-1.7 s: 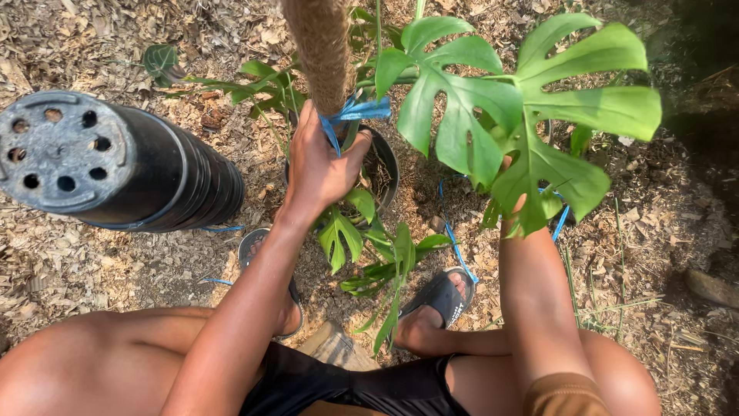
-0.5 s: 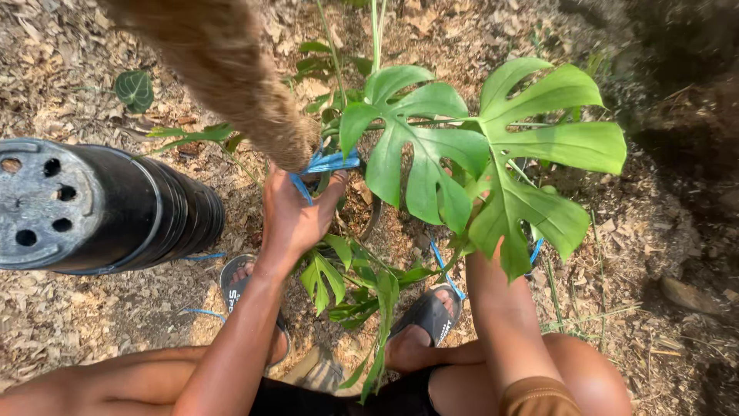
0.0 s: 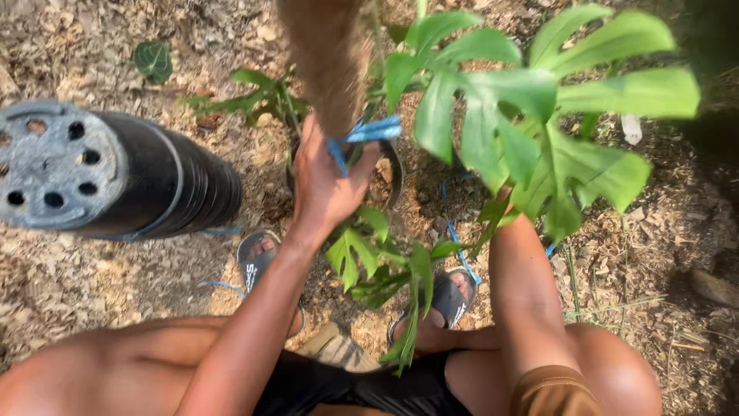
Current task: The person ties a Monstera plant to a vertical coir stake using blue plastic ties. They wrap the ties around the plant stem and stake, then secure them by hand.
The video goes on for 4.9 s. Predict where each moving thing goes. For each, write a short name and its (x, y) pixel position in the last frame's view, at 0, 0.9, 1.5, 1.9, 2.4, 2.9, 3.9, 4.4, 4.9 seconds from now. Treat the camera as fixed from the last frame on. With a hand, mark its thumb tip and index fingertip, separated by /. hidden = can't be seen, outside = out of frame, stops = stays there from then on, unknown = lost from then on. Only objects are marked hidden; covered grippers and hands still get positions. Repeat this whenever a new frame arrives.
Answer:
coir stake with blue ties: (326, 69) (352, 70) (243, 58) (299, 60) (378, 50) (446, 30) (273, 27) (276, 42) (281, 45)
Monstera plant: (473, 133) (460, 144) (460, 142) (468, 140) (461, 136) (466, 145) (350, 120) (342, 115) (344, 105)
left hand: (371, 146)/(357, 118) (358, 151)/(332, 114) (363, 150)/(361, 138) (369, 145)/(355, 120) (361, 149)/(330, 102) (361, 143)/(321, 91) (331, 52)/(306, 60) (327, 45)/(300, 51) (318, 28)/(288, 41)
right hand: (490, 122)/(513, 107) (476, 116)/(493, 104) (473, 126)/(487, 117) (478, 116)/(497, 105) (378, 175)/(378, 134) (384, 192)/(386, 167) (497, 118)/(512, 102) (457, 148)/(488, 125) (482, 124)/(507, 110)

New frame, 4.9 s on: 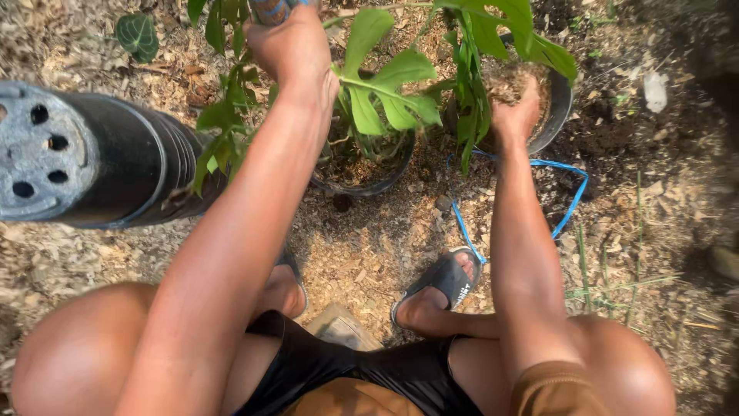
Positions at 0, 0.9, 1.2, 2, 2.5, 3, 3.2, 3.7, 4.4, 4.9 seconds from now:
coir stake with blue ties: (270, 8) outside outside outside outside outside outside outside outside outside
Monstera plant: (341, 75) (336, 65) (334, 72) (339, 76) (331, 77) (339, 65) (346, 61) (340, 61) (270, 15) (267, 16)
left hand: outside/(278, 4) outside/(253, 5) outside/(254, 4) (319, 4)/(286, 8) (315, 2)/(282, 13) outside outside outside (314, 1)/(274, 11) (331, 45)/(309, 35)
right hand: (492, 94)/(520, 78) (350, 176)/(381, 148) (429, 153)/(427, 141) (472, 102)/(476, 106) (479, 99)/(487, 98) (462, 145)/(465, 139) (374, 151)/(390, 140) (341, 160)/(406, 129) (366, 131)/(424, 82) (354, 115)/(379, 83)

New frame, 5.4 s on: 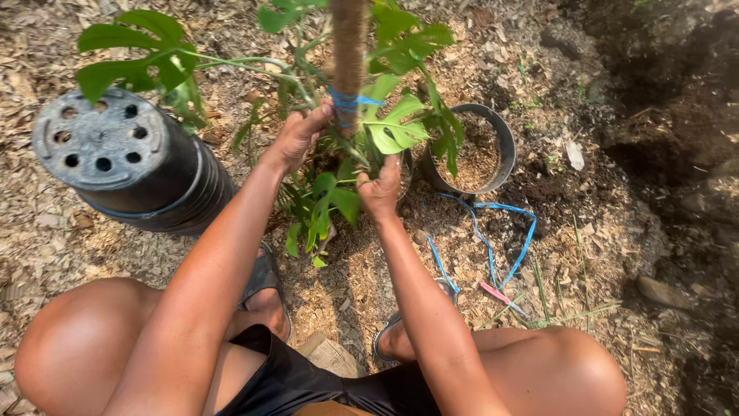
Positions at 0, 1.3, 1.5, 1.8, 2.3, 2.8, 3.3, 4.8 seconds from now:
coir stake with blue ties: (349, 52) (271, 46) (251, 49) (271, 46) (274, 41) (290, 54) (318, 65) (362, 53)
Monstera plant: (318, 104) (305, 115) (307, 123) (320, 122) (313, 116) (313, 113) (320, 108) (317, 96)
dark plastic pot for potting mix: (470, 150) (470, 150) (464, 162) (444, 168) (449, 157) stops
left hand: (330, 110)/(337, 107) (338, 114)/(327, 100) (335, 114)/(324, 102) (345, 114)/(337, 110) (340, 109)/(332, 105) (348, 113)/(339, 110) (353, 109)/(348, 105) (361, 128)/(329, 74)
right hand: (367, 171)/(387, 136) (456, 181)/(473, 176) (477, 198)/(485, 198) (458, 209)/(454, 211) (442, 177)/(448, 170) (426, 181)/(441, 157) (444, 162)/(461, 154) (372, 172)/(384, 164)

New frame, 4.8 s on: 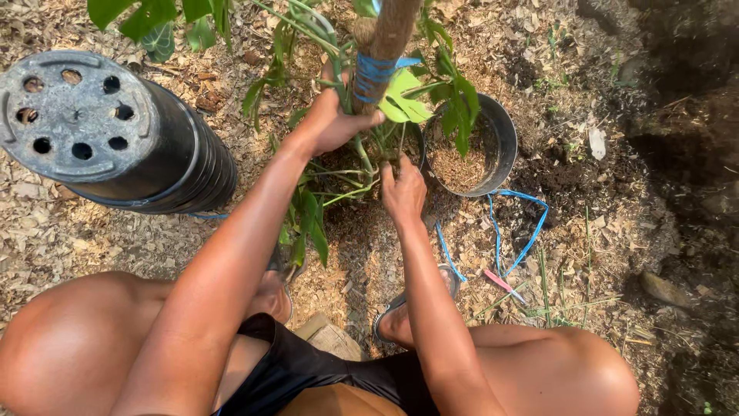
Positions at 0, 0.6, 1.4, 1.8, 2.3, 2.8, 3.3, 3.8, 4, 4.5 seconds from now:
coir stake with blue ties: (393, 29) (401, 41) (445, 58) (447, 53) (444, 45) (454, 60) (480, 66) (509, 77) (516, 89) (518, 122)
Monstera plant: (337, 75) (337, 81) (297, 84) (259, 116) (243, 127) (296, 94) (314, 87) (329, 91) (324, 87) (313, 85)
left hand: (384, 116)/(351, 49) (378, 133)/(359, 114) (325, 84)/(306, 98) (274, 137)/(256, 125) (299, 166)/(286, 154) (360, 167)/(352, 148) (356, 163)/(352, 126) (366, 168)/(365, 122) (367, 167)/(369, 126) (371, 166)/(370, 133)
right hand: (387, 160)/(400, 151) (385, 140)/(391, 134) (369, 145)/(371, 131) (369, 141)/(373, 133) (367, 140)/(370, 132) (371, 143)/(367, 127) (375, 145)/(374, 144) (383, 155)/(373, 131) (429, 143)/(421, 136) (432, 148)/(440, 139)

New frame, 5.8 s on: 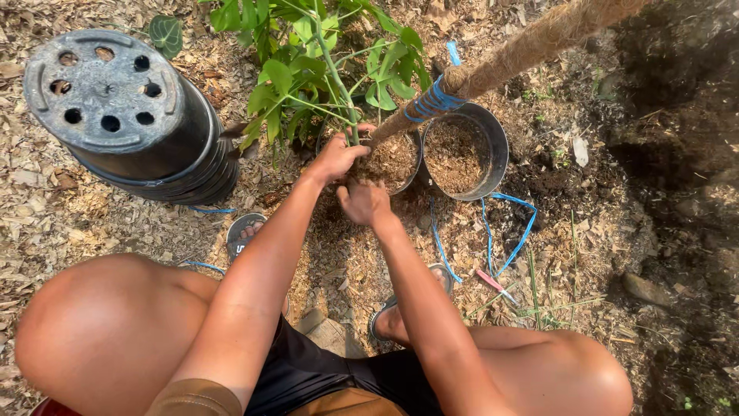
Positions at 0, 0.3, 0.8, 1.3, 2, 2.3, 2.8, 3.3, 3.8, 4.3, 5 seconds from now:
coir stake with blue ties: (508, 60) (525, 66) (529, 76) (528, 94) (526, 81) (527, 77) (540, 53) (541, 49) (543, 56) (543, 61) (536, 85)
dark plastic pot for potting mix: (464, 150) (464, 150) (464, 150) (464, 150) (464, 150) (461, 147) (503, 150) (488, 138) (489, 122) (527, 117) (495, 130)
right hand: (340, 183)/(347, 180) (380, 175)/(386, 190) (378, 179)/(395, 182) (373, 187)/(377, 190) (483, 156)/(501, 160) (457, 187)/(449, 187) (455, 202)/(501, 208) (436, 189)/(487, 196) (444, 189)/(494, 184) (471, 181)/(525, 179) (478, 167)/(480, 164)

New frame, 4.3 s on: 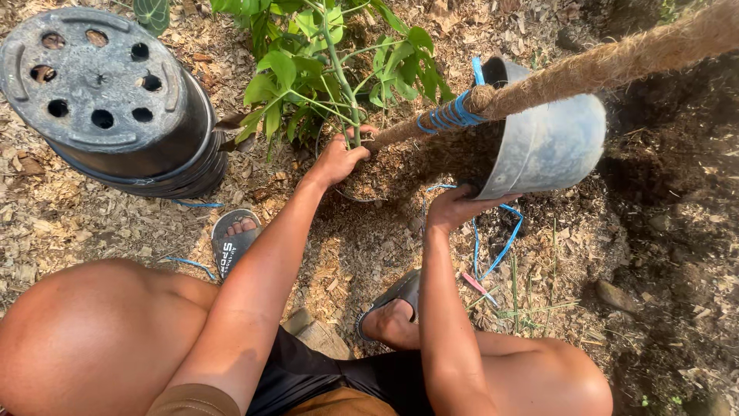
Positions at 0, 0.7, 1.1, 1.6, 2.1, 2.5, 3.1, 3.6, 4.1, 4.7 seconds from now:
coir stake with blue ties: (548, 81) (538, 102) (526, 116) (532, 120) (546, 86) (540, 88) (539, 97) (537, 98) (538, 100) (538, 89)
Monstera plant: (335, 64) (328, 62) (328, 60) (331, 64) (338, 68) (335, 70) (334, 71) (340, 70) (339, 77) (343, 78)
dark plastic pot for potting mix: (533, 136) (491, 140) stops
right hand: (466, 191)/(519, 195) (468, 174)/(469, 171) (394, 200)/(425, 171) (412, 179)/(421, 168) (361, 184)/(390, 155) (333, 194)/(351, 196) (343, 191)/(375, 222) (402, 153)/(405, 148) (382, 174)/(389, 185) (381, 178)/(388, 180)

